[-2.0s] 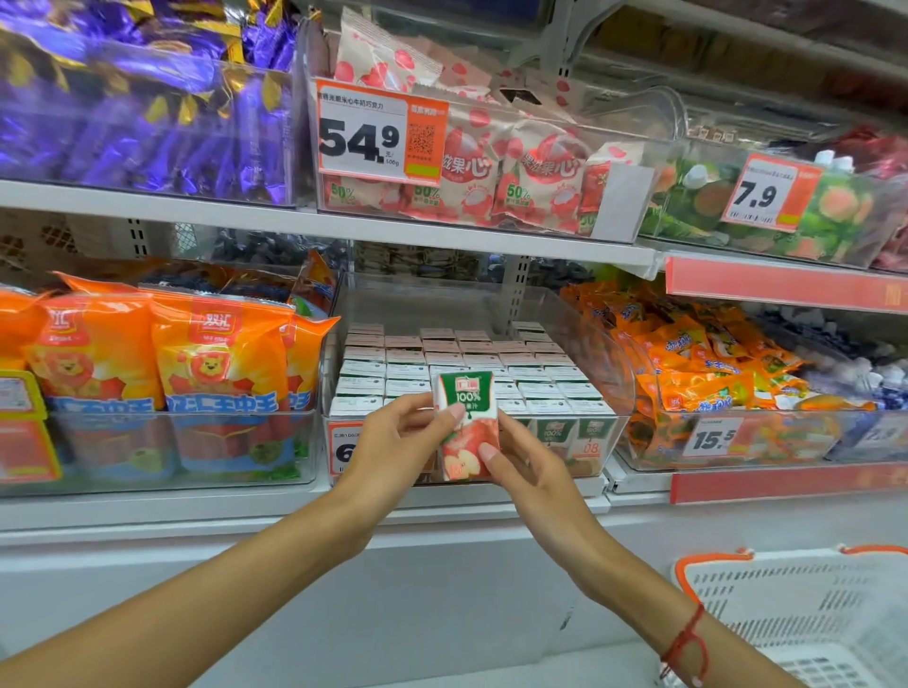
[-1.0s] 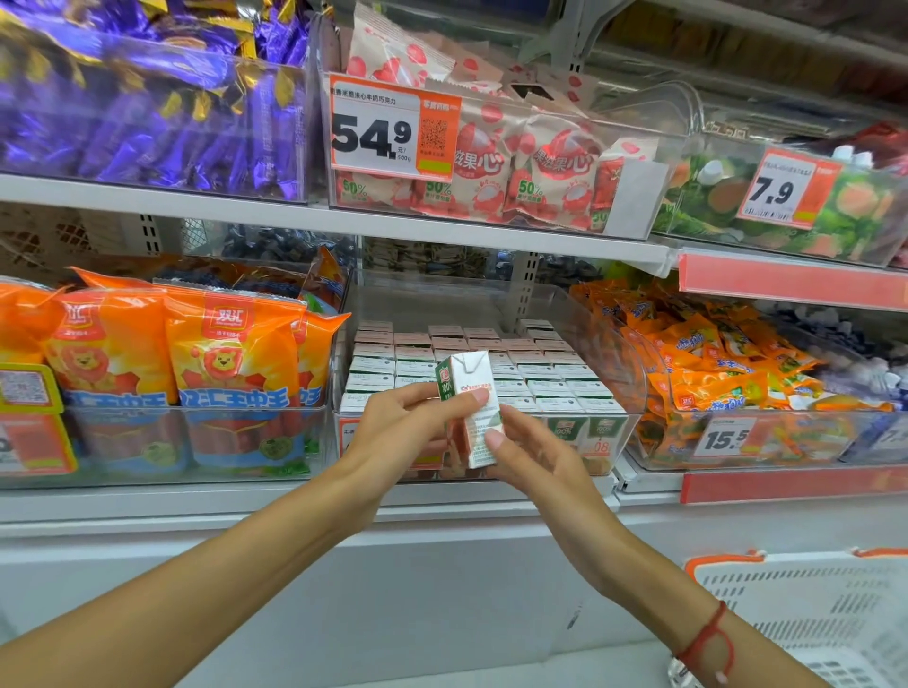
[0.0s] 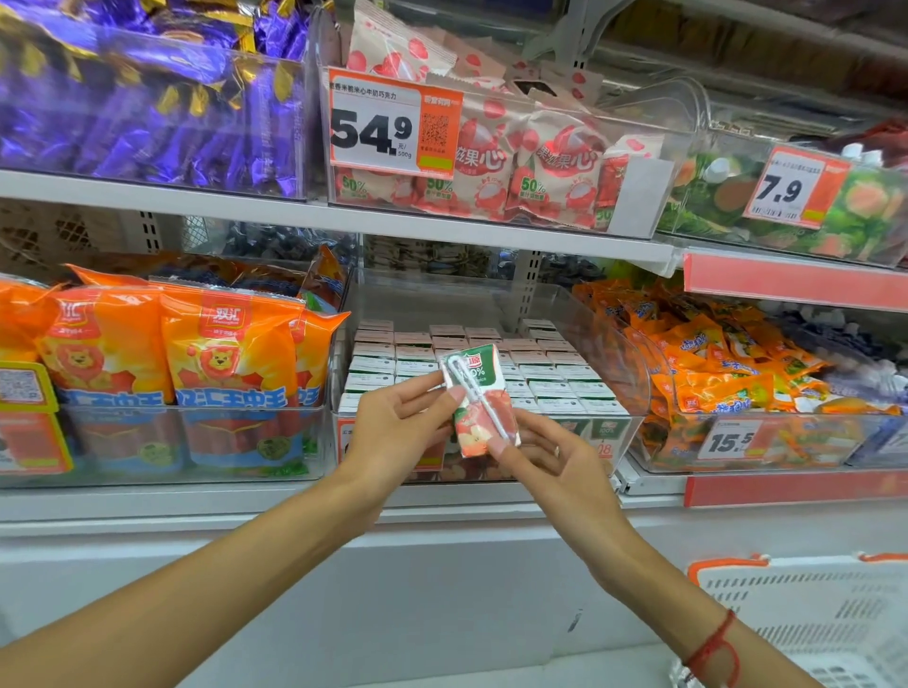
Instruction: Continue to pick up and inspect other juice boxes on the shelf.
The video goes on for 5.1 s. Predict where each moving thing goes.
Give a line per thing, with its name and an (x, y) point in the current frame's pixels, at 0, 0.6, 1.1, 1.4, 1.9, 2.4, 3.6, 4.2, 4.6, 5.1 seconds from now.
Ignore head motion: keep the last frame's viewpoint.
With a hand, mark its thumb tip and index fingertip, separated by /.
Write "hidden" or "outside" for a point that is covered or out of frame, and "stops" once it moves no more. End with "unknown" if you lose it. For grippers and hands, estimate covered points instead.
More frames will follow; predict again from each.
apple juice box: (480, 400) (468, 405) (501, 417) (512, 409) (515, 416) (516, 428) (513, 363) (512, 314) (518, 323) (516, 337)
left hand: (463, 388)/(460, 364) (498, 416)/(469, 354) (517, 452)/(511, 366) (530, 456)/(520, 346) (509, 398)/(522, 398) (499, 404)/(506, 443) (511, 351)/(514, 320) (517, 314)/(508, 285) (524, 325)/(518, 307) (519, 333)/(522, 328)
right hand: (485, 439)/(495, 403) (486, 450)/(482, 416) (527, 410)/(513, 396) (548, 396)/(518, 369) (534, 420)/(525, 396) (566, 396)/(519, 459) (540, 387)/(534, 348) (551, 393)/(538, 393) stops

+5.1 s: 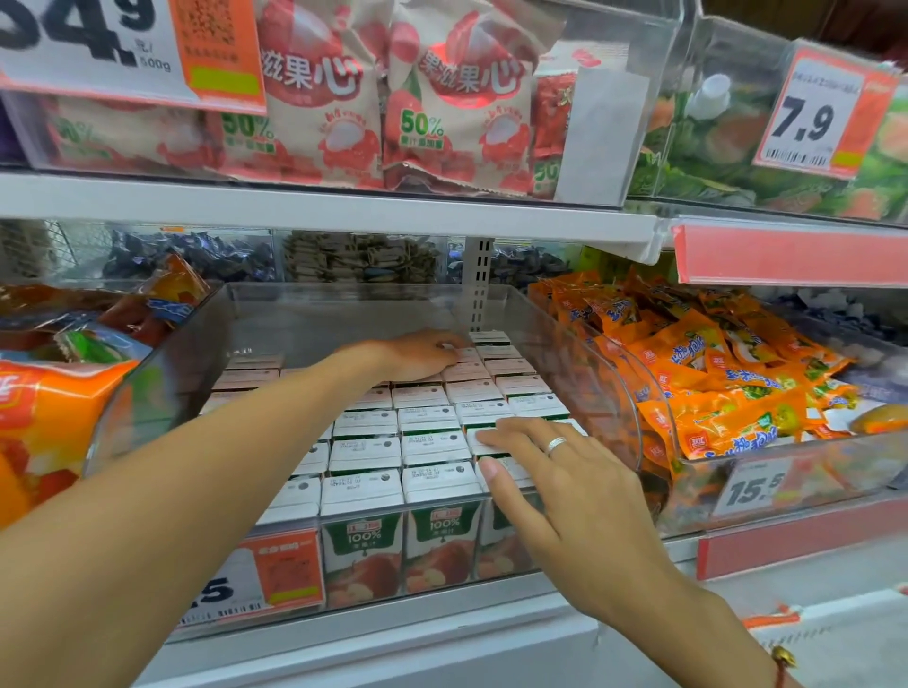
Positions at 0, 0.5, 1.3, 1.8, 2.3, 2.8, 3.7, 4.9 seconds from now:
orange juice box: (585, 540) (585, 540) (620, 545) (602, 410) hidden outside hidden hidden
left hand: (461, 351)/(468, 343) (541, 432)/(555, 421) (587, 467)/(532, 456) (527, 334)/(512, 335) (361, 497)/(390, 511) (392, 562)/(397, 538) (391, 558)/(386, 535) (351, 519)/(364, 511)
right hand: (490, 456)/(476, 440) (638, 426)/(625, 369) (637, 448)/(630, 403) (655, 435)/(642, 401) (415, 568)/(396, 565) (468, 510)/(425, 550) outside/(397, 552) (421, 609)/(407, 535)

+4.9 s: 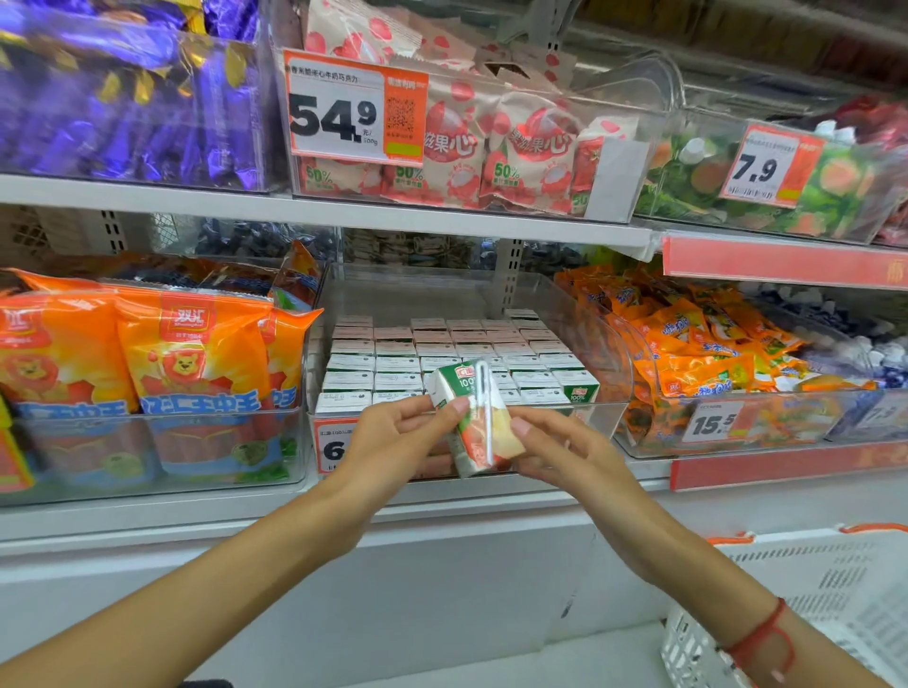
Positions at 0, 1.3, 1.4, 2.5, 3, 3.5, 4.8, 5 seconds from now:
orange juice box: (475, 416) (493, 426) (498, 430) (496, 430) (492, 399) (512, 397) (595, 397) (593, 395)
left hand: (469, 395)/(473, 393) (496, 451)/(506, 377) (496, 453)/(510, 379) (477, 403)/(499, 449) (483, 394)/(461, 364) (494, 386)/(474, 357) (605, 385)/(592, 358) (603, 380)/(591, 358)
right hand: (512, 430)/(493, 411) (522, 418)/(507, 404) (536, 425)/(514, 409) (531, 402)/(507, 429) (548, 402)/(508, 399) (515, 447)/(532, 372) (630, 419)/(608, 370) (626, 419)/(601, 366)

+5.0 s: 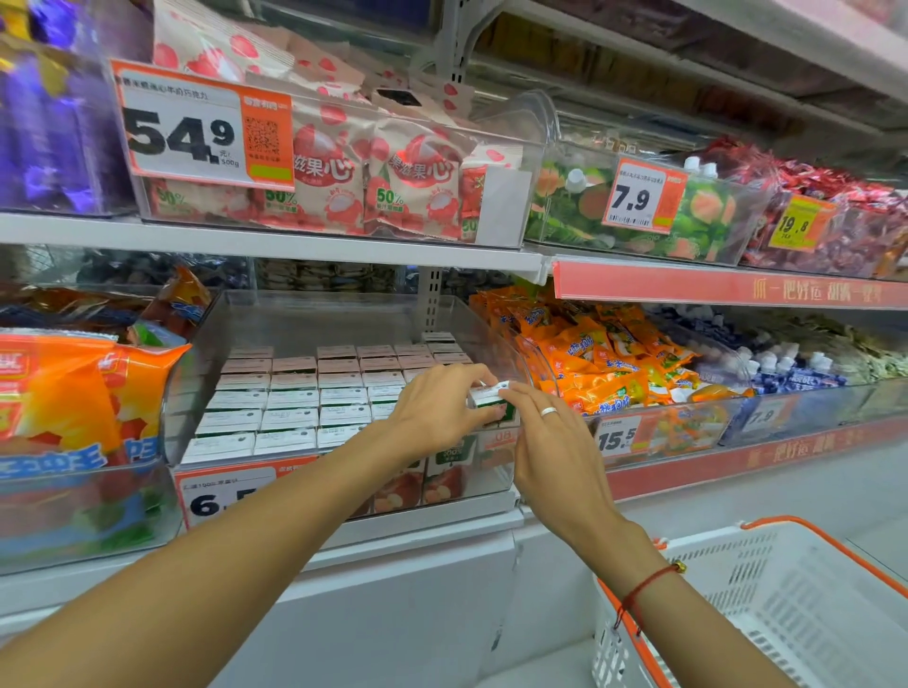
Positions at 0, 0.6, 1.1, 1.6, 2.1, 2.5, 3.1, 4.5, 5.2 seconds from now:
orange juice box: (492, 421) (505, 436) (476, 447) stops
orange juice box: (483, 415) (483, 415) (483, 415) (483, 415) (481, 411) (485, 376) (379, 486) (345, 479) (356, 460)
left hand: (506, 404)/(496, 381) (512, 406)/(512, 386) (453, 414)/(459, 402) (412, 444)/(408, 407) (411, 445)/(406, 404) (413, 445)/(406, 405) (390, 461)/(402, 465) (362, 458)/(342, 444) (350, 437)/(347, 420)
right hand: (529, 442)/(503, 390) (556, 441)/(535, 377) (550, 439)/(532, 379) (478, 402)/(465, 389) (474, 410)/(473, 389) (487, 357)/(491, 338) (393, 420)/(389, 425) (378, 468)/(375, 471) (354, 502)/(363, 466)

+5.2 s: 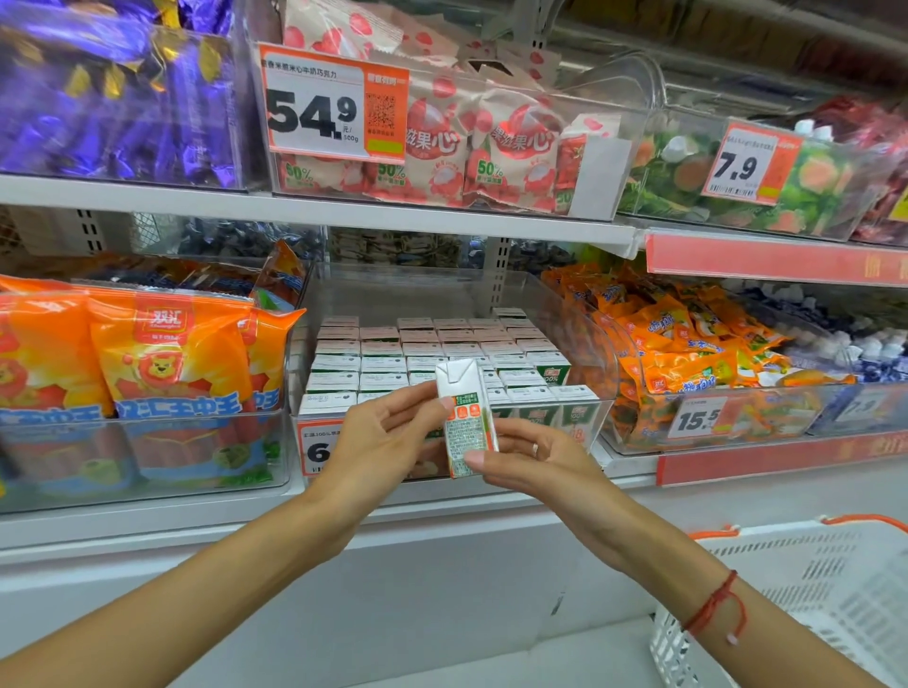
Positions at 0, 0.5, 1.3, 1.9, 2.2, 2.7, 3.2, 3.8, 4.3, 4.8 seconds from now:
orange juice box: (467, 417) (462, 425) (465, 419) (458, 421) (472, 411) (450, 406) (470, 422) (486, 428) (500, 401) (472, 338)
left hand: (452, 398)/(451, 382) (455, 408)/(460, 390) (472, 395)/(471, 400) (471, 398)/(463, 371) (493, 445)/(473, 372) (462, 388)/(439, 327) (452, 379)/(463, 390) (468, 395)/(477, 431) (478, 429)/(467, 360) (455, 336)/(449, 328)
right hand: (460, 456)/(460, 427) (450, 467)/(478, 424) (453, 450)/(472, 408) (506, 392)/(474, 409) (505, 403)/(481, 407) (468, 446)/(460, 373) (496, 420)/(483, 398) (504, 392)/(472, 422) (515, 403)/(500, 373) (539, 396)/(534, 376)

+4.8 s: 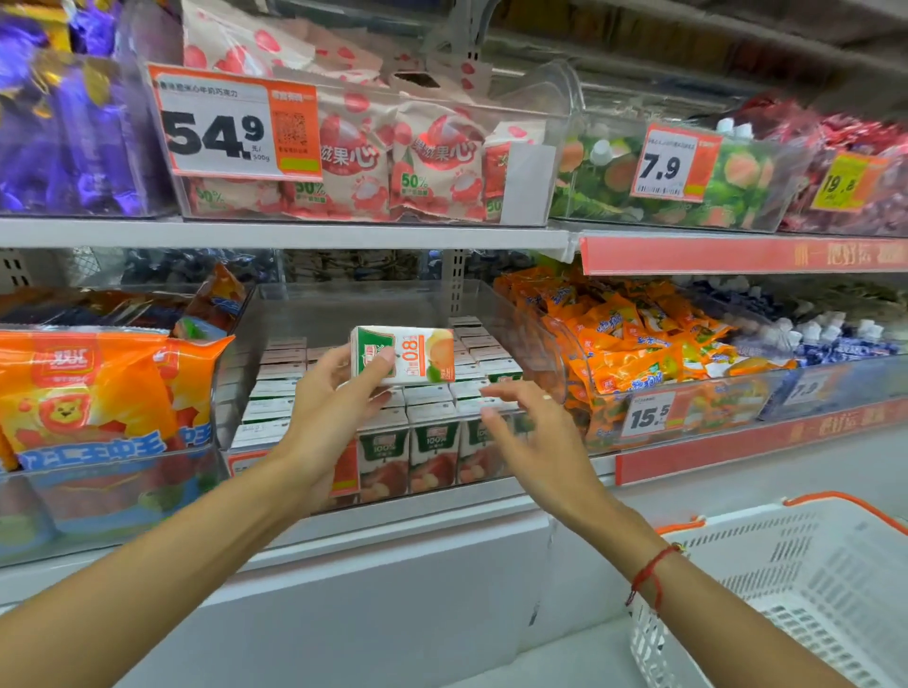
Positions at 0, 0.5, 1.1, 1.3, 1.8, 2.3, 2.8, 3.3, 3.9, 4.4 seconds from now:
orange juice box: (403, 355) (502, 357) (519, 392) (513, 387) stops
apple juice box: (502, 376) hidden hidden hidden (496, 357) (500, 348) (420, 370) (419, 474) (381, 428) (387, 446)
left hand: (390, 353)/(387, 345) (505, 360)/(497, 333) (517, 383)/(513, 387) (512, 382)/(508, 384) (503, 374)/(488, 360) (504, 333)/(487, 322) (384, 327)/(405, 356) (405, 436)/(412, 432) (366, 411)/(381, 406) (389, 423)/(382, 410)
right hand: (483, 407)/(478, 387) (506, 423)/(492, 396) (519, 420)/(507, 396) (509, 411)/(504, 382) (508, 432)/(497, 386) (510, 434)/(496, 384) (498, 391)/(480, 364) (430, 417)/(410, 454) (403, 463)/(395, 439) (389, 489)/(406, 441)

